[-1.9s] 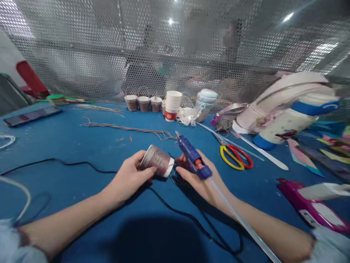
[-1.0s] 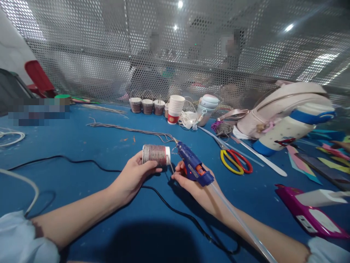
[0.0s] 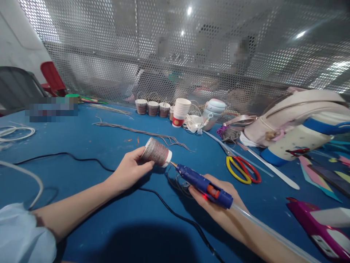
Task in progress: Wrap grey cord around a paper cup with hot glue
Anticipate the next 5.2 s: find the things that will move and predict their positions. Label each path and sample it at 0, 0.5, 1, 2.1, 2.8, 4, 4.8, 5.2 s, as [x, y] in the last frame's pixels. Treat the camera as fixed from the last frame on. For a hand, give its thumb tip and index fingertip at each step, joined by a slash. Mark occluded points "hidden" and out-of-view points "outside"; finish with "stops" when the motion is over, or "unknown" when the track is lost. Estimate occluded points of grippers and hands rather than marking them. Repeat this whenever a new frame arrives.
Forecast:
cord-wrapped paper cup: [157, 153] [159, 155] [159, 156] [159, 158] [159, 160] [159, 161] stops
blue hot glue gun: [202, 185] [200, 186] [198, 190] [199, 194] [199, 196] [203, 188] [208, 183] [208, 182]
left hand: [155, 162]/[159, 156] [156, 164]/[159, 163] [154, 166]/[158, 164] [153, 167]/[156, 166] [153, 168]/[160, 165] [153, 169]/[160, 164] [153, 170]/[158, 168] [152, 171]/[158, 168]
right hand: [191, 188]/[194, 191] [190, 189]/[197, 198] [190, 192]/[196, 201] [191, 197]/[195, 203] [190, 197]/[201, 208] [193, 191]/[205, 205] [197, 189]/[208, 208] [198, 187]/[204, 202]

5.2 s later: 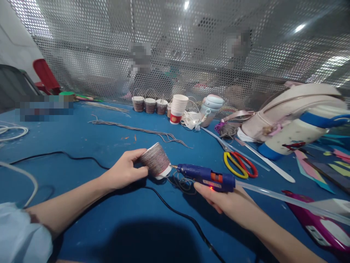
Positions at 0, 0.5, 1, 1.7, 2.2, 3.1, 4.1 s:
cord-wrapped paper cup: [156, 161] [156, 161] [156, 160] [154, 156] [153, 154] [150, 150] [151, 162]
blue hot glue gun: [206, 177] [206, 175] [202, 156] stops
grey cord: [184, 184] [184, 184] [184, 184] [184, 184] [184, 184] [167, 166] hidden
left hand: [149, 168]/[156, 165] [149, 168]/[156, 165] [148, 168]/[154, 164] [149, 164]/[154, 161] [148, 164]/[153, 160] [146, 159]/[147, 153] [151, 167]/[152, 158]
right hand: [196, 182]/[202, 197] [193, 181]/[210, 200] [196, 160]/[199, 166] [206, 167]/[208, 164] [180, 181]/[178, 174] [161, 168]/[163, 157] [166, 165]/[162, 169]

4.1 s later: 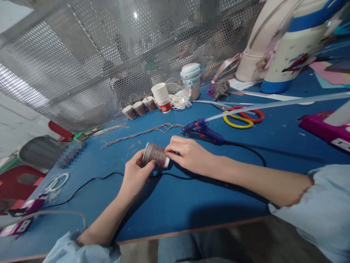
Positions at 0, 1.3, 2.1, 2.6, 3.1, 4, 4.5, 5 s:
left hand: [156, 160]/[155, 152] [156, 161]/[154, 153] [156, 162]/[155, 154] [156, 162]/[154, 154] [155, 163]/[153, 155] [153, 165]/[153, 157] [153, 165]/[152, 162] [154, 160]/[155, 156]
right hand: [168, 152]/[167, 157] [170, 151]/[168, 155] [169, 152]/[168, 156] [170, 150]/[168, 156] [171, 151]/[169, 155] [171, 150]/[169, 155] [172, 149]/[167, 148] [173, 159]/[166, 147]

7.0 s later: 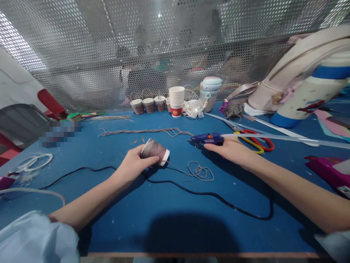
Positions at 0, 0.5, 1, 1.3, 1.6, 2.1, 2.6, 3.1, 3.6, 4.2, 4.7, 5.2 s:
cord-wrapped paper cup: [155, 152] [147, 147] [147, 149] [147, 150] [146, 150] [147, 151] [149, 151] [149, 151] [149, 153] stops
blue hot glue gun: [207, 140] [179, 159] [177, 166] [179, 169] [177, 173] [181, 169] [183, 172] [186, 167] [189, 164] [189, 166] [194, 142] [194, 142]
left hand: [160, 157]/[160, 154] [152, 153]/[152, 150] [152, 156]/[151, 152] [152, 156]/[151, 152] [151, 156]/[150, 153] [152, 157]/[151, 153] [152, 160]/[151, 156] [151, 161]/[152, 155] [151, 162]/[152, 158] stops
right hand: [205, 143]/[207, 148] [177, 165]/[180, 165] [177, 172]/[178, 172] [179, 175]/[181, 175] [178, 177]/[179, 177] [181, 176]/[183, 176] [182, 176]/[184, 178] [182, 172]/[187, 176] [183, 169]/[194, 176] [182, 172]/[190, 177] [190, 148]/[194, 153] [200, 149]/[205, 148]

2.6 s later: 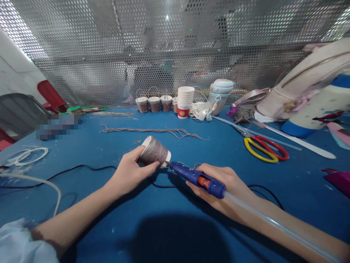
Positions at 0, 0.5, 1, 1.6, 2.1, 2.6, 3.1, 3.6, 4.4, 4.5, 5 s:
cord-wrapped paper cup: [155, 152] [156, 152] [156, 154] [156, 154] [157, 156] [157, 156] [157, 156] [158, 158] [161, 165] stops
blue hot glue gun: [197, 179] [201, 173] [203, 170] [204, 173] [206, 146] stops
grey cord: [179, 173] [179, 173] [179, 173] [179, 173] [179, 173] [179, 173] [179, 173] [171, 175] [175, 171] stops
left hand: [159, 162]/[157, 157] [158, 163]/[158, 157] [158, 165]/[158, 160] [158, 164]/[159, 158] [159, 167]/[159, 161] [160, 166]/[161, 159] [160, 166]/[159, 159] [162, 168]/[160, 161] [168, 173]/[167, 166] stops
right hand: [193, 183]/[195, 185] [194, 178]/[199, 184] [195, 175]/[207, 184] [194, 178]/[203, 185] [200, 151]/[203, 157] [212, 154]/[214, 153] [168, 176]/[170, 160] [176, 174]/[175, 179] [176, 171]/[177, 174] stops

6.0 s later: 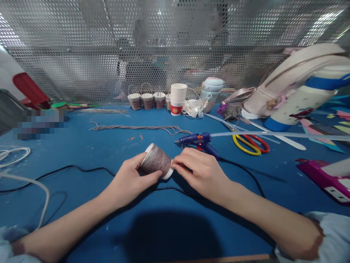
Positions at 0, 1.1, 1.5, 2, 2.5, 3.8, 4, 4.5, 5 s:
cord-wrapped paper cup: [157, 161] [158, 162] [158, 162] [157, 160] [155, 155] [152, 153] [149, 151] stops
blue hot glue gun: [196, 141] [196, 141] [196, 141] [196, 141] [196, 141] [195, 140] [198, 144] [190, 166] [189, 170]
grey cord: [172, 164] [173, 164] [173, 163] [173, 164] [171, 169] [193, 172] [193, 172] [193, 172] hidden
left hand: [162, 170]/[164, 161] [161, 172]/[162, 165] [160, 173]/[160, 166] [159, 167]/[160, 163] [156, 164]/[157, 161] [154, 161]/[152, 159] stops
right hand: [174, 164]/[173, 166] [175, 162]/[175, 166] [176, 163]/[175, 168] [179, 164]/[173, 165] [179, 166]/[172, 165] [193, 145]/[192, 145] [192, 150]/[199, 157] [184, 171]/[188, 171] [185, 174]/[187, 174]

